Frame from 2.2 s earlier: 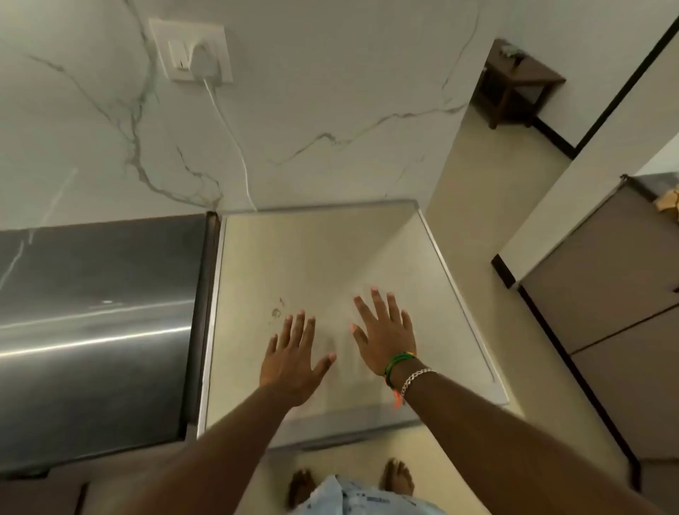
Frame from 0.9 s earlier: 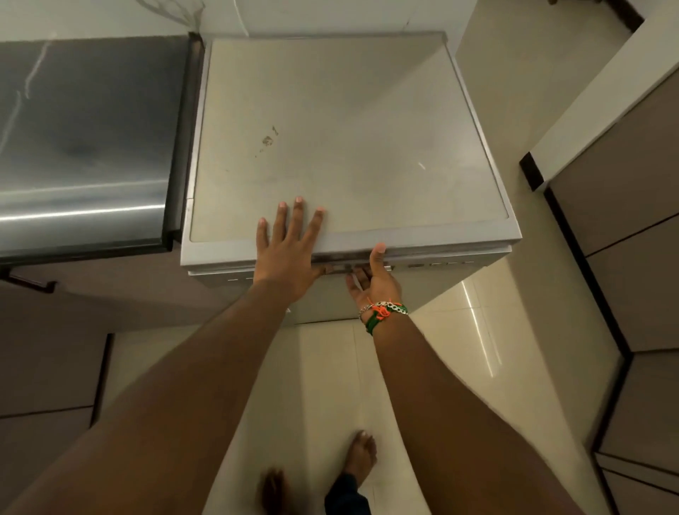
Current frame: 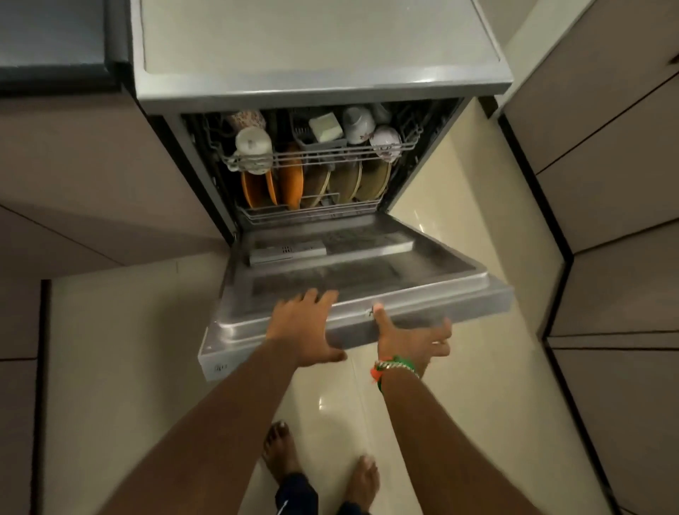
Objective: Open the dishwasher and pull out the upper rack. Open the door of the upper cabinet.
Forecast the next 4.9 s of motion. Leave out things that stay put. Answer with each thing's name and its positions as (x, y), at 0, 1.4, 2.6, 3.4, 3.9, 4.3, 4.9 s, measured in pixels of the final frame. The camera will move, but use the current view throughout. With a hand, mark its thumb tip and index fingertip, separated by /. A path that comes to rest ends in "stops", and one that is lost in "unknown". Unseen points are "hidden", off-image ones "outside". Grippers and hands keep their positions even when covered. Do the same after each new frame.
steel dishwasher door: (345, 278) (329, 306) (337, 326) stops
grey wire upper dishwasher rack: (313, 138) hidden (320, 142) (334, 195) (341, 218) (347, 238) (350, 257)
left hand: (346, 353)/(334, 291) (335, 413)/(330, 379) (309, 171)/(302, 154) (317, 270)/(326, 263) (323, 303)/(329, 294) (329, 334)/(334, 327) (332, 360)/(336, 351)
right hand: (373, 304)/(434, 315) (348, 404)/(356, 379) (342, 172)/(344, 154) (378, 267)/(373, 267) (379, 292)/(377, 293) (385, 328)/(385, 328) (392, 356)/(390, 355)

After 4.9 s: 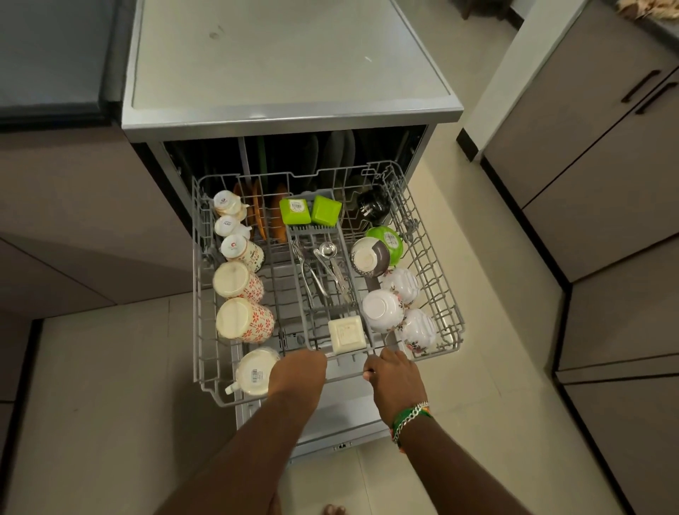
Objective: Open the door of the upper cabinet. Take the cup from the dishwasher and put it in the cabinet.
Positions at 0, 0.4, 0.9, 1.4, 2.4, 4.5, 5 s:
grey wire upper dishwasher rack: (321, 271) (323, 276) (247, 204) stops
cream mug with dark pattern: (257, 373) (257, 373) (257, 373) (257, 373) (257, 373) (257, 373) (247, 353)
left hand: (305, 379)/(310, 371) (318, 400)/(318, 379) outside unknown
right hand: (369, 376)/(368, 375) (366, 394)/(366, 367) (155, 97)/(178, 50) unknown

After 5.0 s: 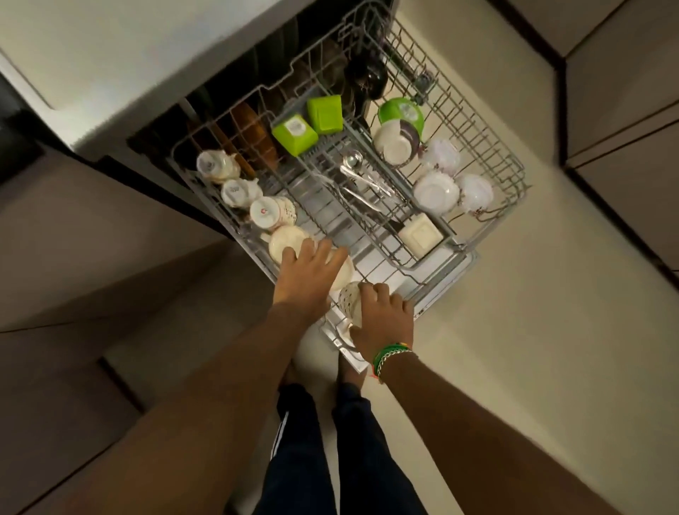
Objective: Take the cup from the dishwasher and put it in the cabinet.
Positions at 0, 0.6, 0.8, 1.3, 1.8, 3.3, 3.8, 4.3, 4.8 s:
cream mug with dark pattern: (354, 303) (366, 304) (384, 296) hidden hidden hidden hidden hidden hidden
left hand: (322, 300)/(334, 247) (345, 293)/(350, 240) (346, 288)/(342, 226) unknown
right hand: (351, 332)/(362, 290) (369, 331)/(374, 285) (382, 316)/(388, 259) unknown

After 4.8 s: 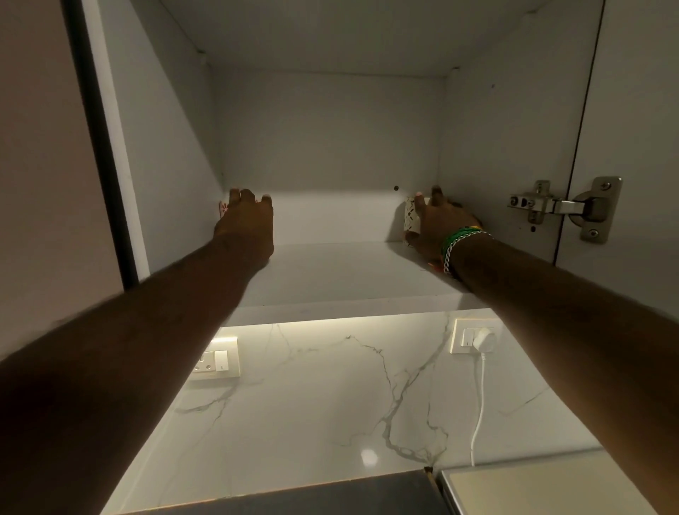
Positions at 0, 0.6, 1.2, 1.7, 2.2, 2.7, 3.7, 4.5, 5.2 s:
red floral mug: outside outside outside outside outside outside hidden outside (435, 233)
white mug with orange and green pattern: outside outside outside outside outside outside outside outside (266, 228)
left hand: (263, 249)/(260, 196) (336, 263)/(307, 225) outside unknown
right hand: (409, 235)/(420, 192) (410, 260)/(423, 261) outside unknown

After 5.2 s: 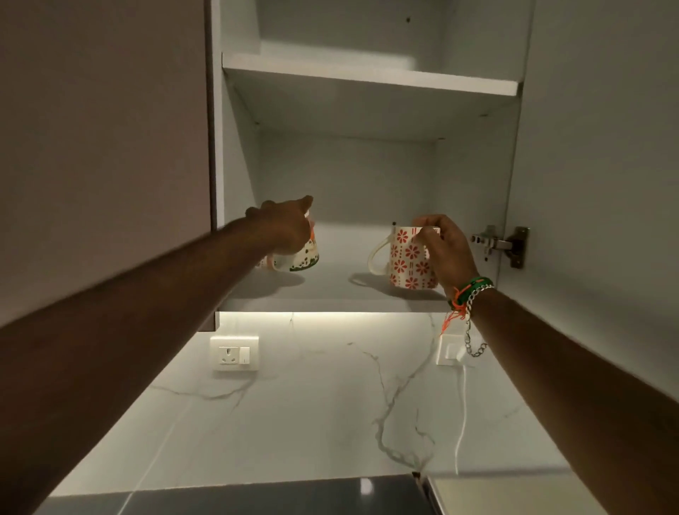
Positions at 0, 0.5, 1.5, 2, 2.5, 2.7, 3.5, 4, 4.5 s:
white mug with orange and green pattern: (297, 247) (283, 254) (277, 257) (275, 259) (276, 260) (281, 261) (280, 256) (274, 252) (274, 252)
left hand: (307, 222)/(307, 192) (289, 234)/(289, 215) (281, 249)/(280, 241) (290, 247)/(280, 240) (289, 253)/(283, 240) (296, 257)/(286, 240) (306, 258)/(291, 249) (324, 268)/(301, 233) (312, 341)/(297, 289)
right hand: (420, 232)/(414, 227) (415, 236)/(412, 234) (420, 244)/(420, 235) (404, 258)/(410, 236) (411, 257)/(419, 237) (413, 257)/(425, 236) (425, 251)/(426, 234) (425, 257)/(421, 256) (410, 327)/(416, 304)

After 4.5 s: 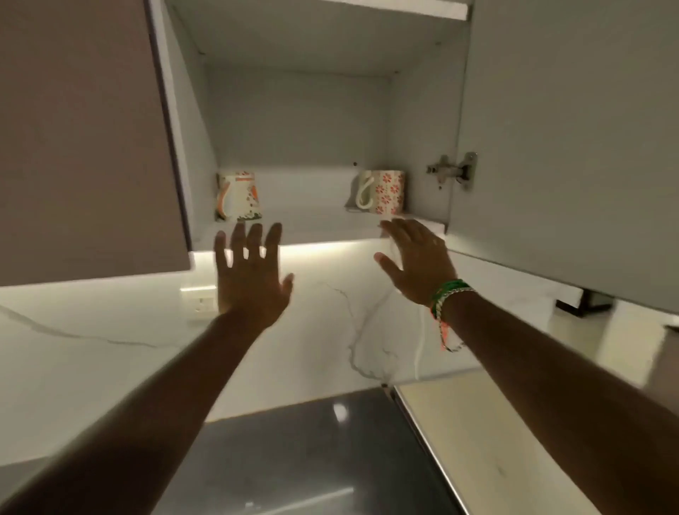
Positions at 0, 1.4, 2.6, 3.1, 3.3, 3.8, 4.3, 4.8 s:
small white cup: hidden outside outside outside outside (400, 394) (388, 186) (392, 203)
small cream cup: hidden outside outside outside outside (312, 284) (255, 202) (242, 214)
left hand: (290, 275)/(271, 228) outside outside outside unknown
right hand: (379, 253)/(383, 234) outside outside outside outside (389, 422)/(411, 357) (379, 188)/(387, 179) (386, 201)/(389, 188)

